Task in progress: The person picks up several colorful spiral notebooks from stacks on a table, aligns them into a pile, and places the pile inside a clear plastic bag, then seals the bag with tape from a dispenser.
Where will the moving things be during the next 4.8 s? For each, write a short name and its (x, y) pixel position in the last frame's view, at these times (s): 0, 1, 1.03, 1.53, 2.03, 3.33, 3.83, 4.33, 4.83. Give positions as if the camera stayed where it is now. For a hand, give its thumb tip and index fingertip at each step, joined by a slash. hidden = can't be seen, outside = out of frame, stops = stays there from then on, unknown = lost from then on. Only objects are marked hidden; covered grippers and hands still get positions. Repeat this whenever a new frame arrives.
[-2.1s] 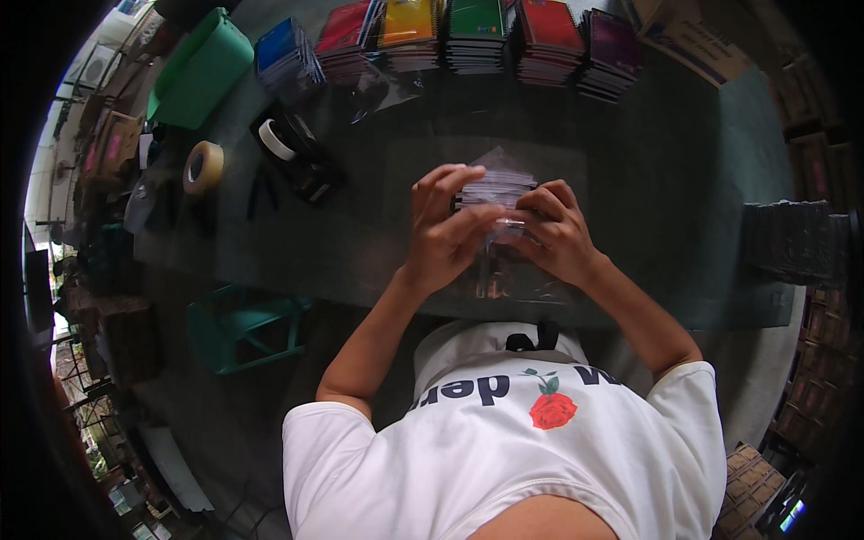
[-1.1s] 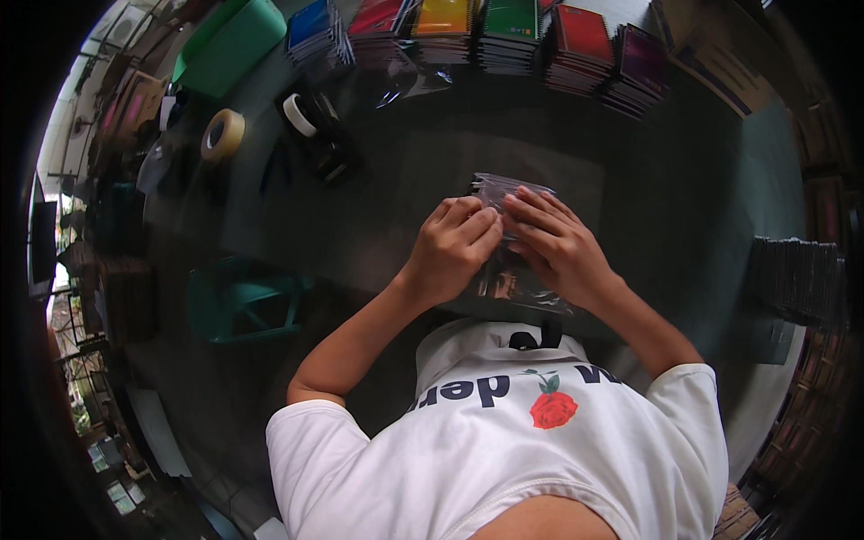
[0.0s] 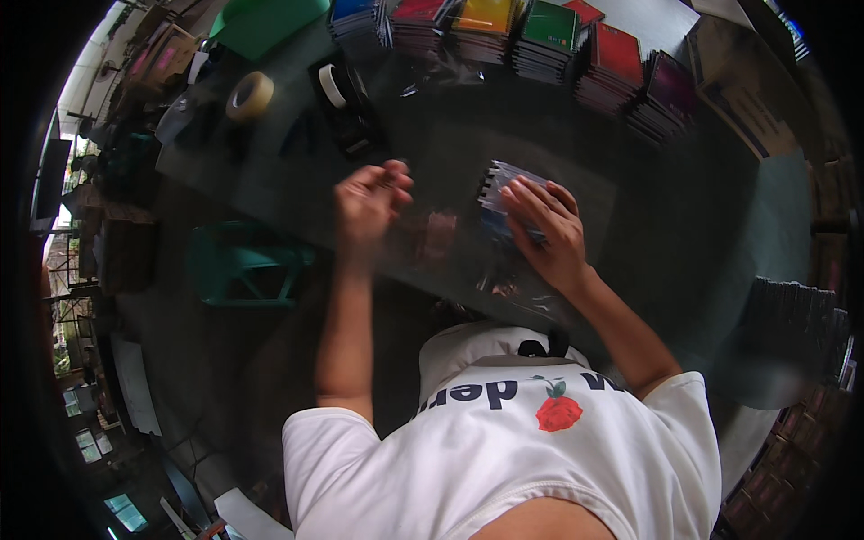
plastic-wrapped notebook pack: (510, 200) (630, 241) (644, 250) (820, 284) (828, 308) hidden hidden hidden hidden
clear plastic wrapping sheet: (443, 76) hidden hidden hidden (444, 35) (461, 233) (457, 221) stops
blue-handled pliers: (300, 131) (300, 131) (300, 131) (300, 131) (300, 131) (300, 131) (285, 109) (441, 118) (441, 118)
left hand: (394, 169)/(401, 176) (613, 286)/(651, 261) (624, 305)/(660, 287) (624, 347)/(639, 342) (494, 61)/(472, 34) (416, 245)/(416, 224) (299, 133)/(296, 141) (399, 71)/(398, 69) (345, 20)/(344, 10)
right hand: (515, 218)/(508, 190) (652, 223)/(645, 225) (657, 241)/(659, 236) (803, 305)/(835, 297) (823, 269)/(836, 262) (488, 255)/(504, 206) (425, 336)/(397, 285) (302, 247)/(280, 191) (467, 99)/(473, 68)

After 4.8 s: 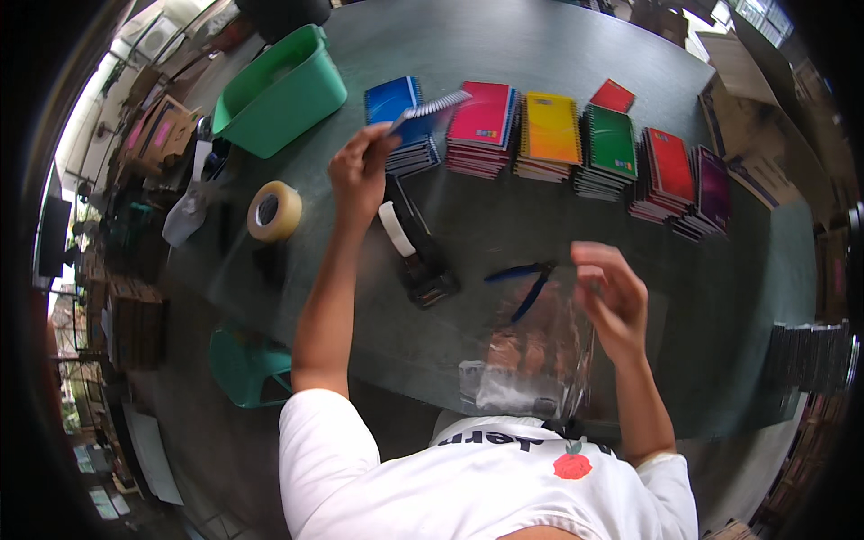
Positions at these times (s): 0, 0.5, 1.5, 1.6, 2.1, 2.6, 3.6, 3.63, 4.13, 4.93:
pile of colorful spiral notebooks: (429, 108) (541, 242) (558, 245) (555, 244) (558, 255) (590, 248) (600, 277) (599, 277) (627, 287) (641, 302)
left hand: (395, 147)/(392, 134) (488, 244)/(490, 227) (505, 193)/(506, 187) (540, 253)/(536, 244) (464, 126)/(473, 114) (578, 250)/(575, 240) (580, 185)/(602, 181) (593, 210)/(616, 212) (620, 228)/(626, 224) (674, 194)/(674, 174)
right hand: (575, 289)/(581, 254) (582, 253)/(592, 235) (581, 226)/(564, 224) (567, 234)/(554, 230) (566, 249)/(563, 243) (598, 245)/(580, 238) (649, 255)/(609, 249) (655, 253)/(612, 246) (656, 278)/(633, 268) (653, 310)/(638, 300)

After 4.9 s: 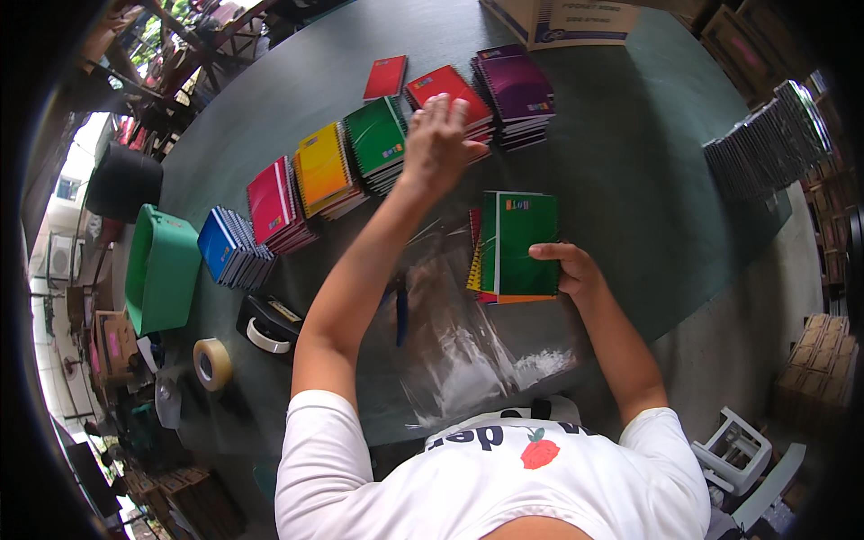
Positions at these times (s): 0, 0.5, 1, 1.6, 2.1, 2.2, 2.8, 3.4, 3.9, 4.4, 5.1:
clear plastic wrapping sheet: (479, 337) (479, 337) (479, 337) (479, 337) (479, 337) (479, 337) (479, 337) (502, 308) (503, 309) (503, 306) (500, 294)
pile of colorful spiral notebooks: (518, 246) (557, 256) (592, 251) (579, 266) (464, 341) (475, 348) (496, 346) (471, 305) (472, 305) (474, 316) (463, 306)
left hand: (475, 124)/(461, 107) (516, 176)/(536, 155) (560, 183)/(592, 171) (575, 336)/(602, 290) (486, 368)/(437, 324) (491, 376)/(443, 332) (512, 369)/(464, 325) (491, 318)/(472, 306) (493, 315)/(475, 312) (492, 326)/(473, 313) (482, 316)/(467, 311)
right hand: (534, 247)/(518, 244) (581, 239)/(553, 241) (615, 235)/(582, 229) (595, 249)/(560, 254) (482, 386)/(461, 310) (483, 384)/(470, 311) (498, 379)/(500, 318) (536, 262)/(538, 241) (530, 253)/(535, 237) (541, 271)/(542, 261) (559, 260)/(555, 250)

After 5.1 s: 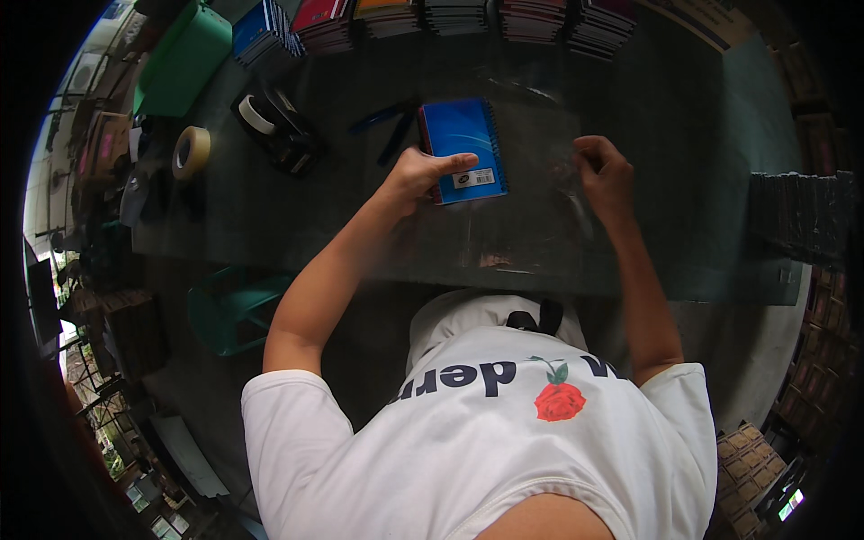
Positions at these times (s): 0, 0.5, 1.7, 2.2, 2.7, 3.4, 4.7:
clear plastic wrapping sheet: (497, 196) (492, 190) (480, 190) (457, 197) (439, 205) (482, 206) (483, 185)
blue-handled pliers: (391, 124) (398, 112) (346, 81) stops
left hand: (478, 160)/(463, 161) (401, 114)/(386, 107) (471, 121)/(442, 94) (474, 95)/(498, 80) (379, 148)/(384, 133) (460, 178)/(452, 175) (297, 169)/(299, 183)
right hand: (577, 156)/(577, 145) (563, 157)/(566, 146) (457, 170)/(470, 175) (459, 180)/(456, 159) (453, 182)/(446, 150) (449, 196)/(430, 134) (461, 179)/(442, 133)

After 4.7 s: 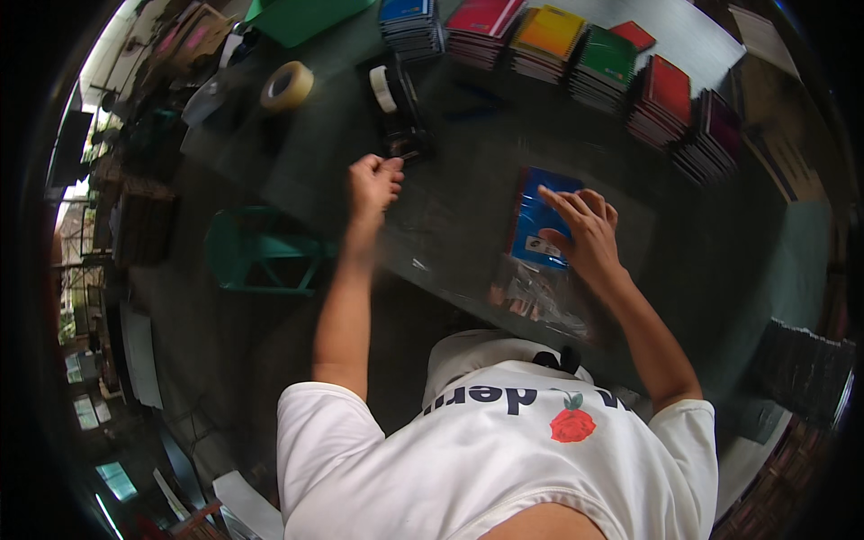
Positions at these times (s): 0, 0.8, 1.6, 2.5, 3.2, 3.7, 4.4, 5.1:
clear plastic wrapping sheet: (544, 243) (556, 218) (571, 229) (571, 222) (572, 226) (571, 225) (557, 219) (578, 235)
pile of colorful spiral notebooks: (547, 219) (555, 221) (572, 226) (571, 220) (572, 226) (571, 225) (557, 219) (578, 235)
left hand: (399, 159)/(395, 172) (549, 232)/(528, 179) (533, 246)/(526, 186) (552, 230)/(560, 217) (399, 117)/(400, 129) (543, 212)/(548, 229) (596, 326)/(595, 321) (563, 201)/(578, 215)
right hand: (544, 237)/(547, 192) (564, 227)/(583, 194) (577, 271)/(629, 237) (586, 233)/(578, 217) (585, 255)/(578, 238) (580, 255)/(571, 237) (547, 234)/(538, 165) (615, 218)/(584, 217)

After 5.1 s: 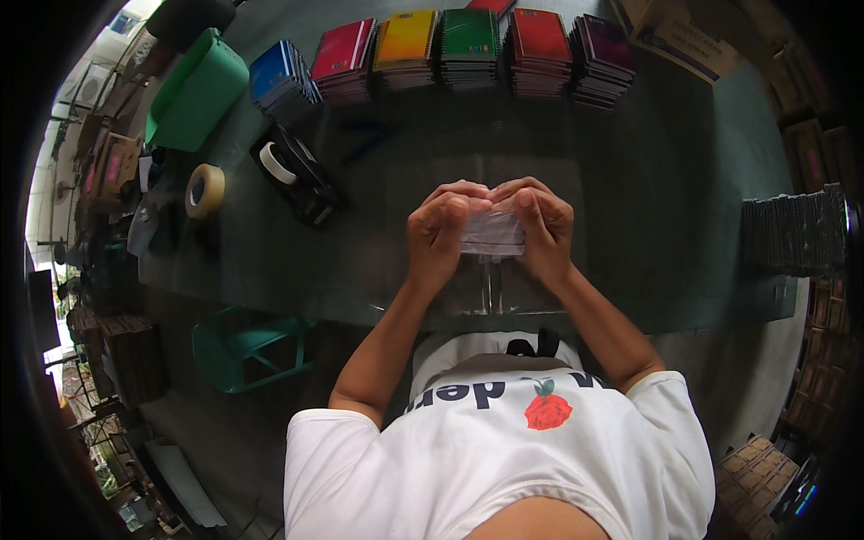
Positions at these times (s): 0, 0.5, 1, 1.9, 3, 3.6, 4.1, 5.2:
clear plastic wrapping sheet: (491, 227) (497, 211) (489, 204) (481, 211) (490, 207) (489, 209) (482, 218) (486, 200)
pile of colorful spiral notebooks: (491, 227) (497, 211) (489, 201) (481, 204) (490, 207) (489, 209) (482, 218) (486, 200)
left hand: (457, 204)/(487, 206) (506, 251)/(495, 202) (484, 337)/(511, 327) (460, 186)/(467, 157) (480, 204)/(484, 180) (488, 252)/(489, 237) (284, 181)/(296, 196) (478, 229)/(443, 199)
right hand: (520, 193)/(492, 206) (515, 243)/(531, 210) (526, 234)/(512, 209) (510, 234)/(491, 216) (503, 210)/(494, 179) (515, 237)/(495, 225) (490, 231)/(493, 224) (479, 195)/(479, 166)

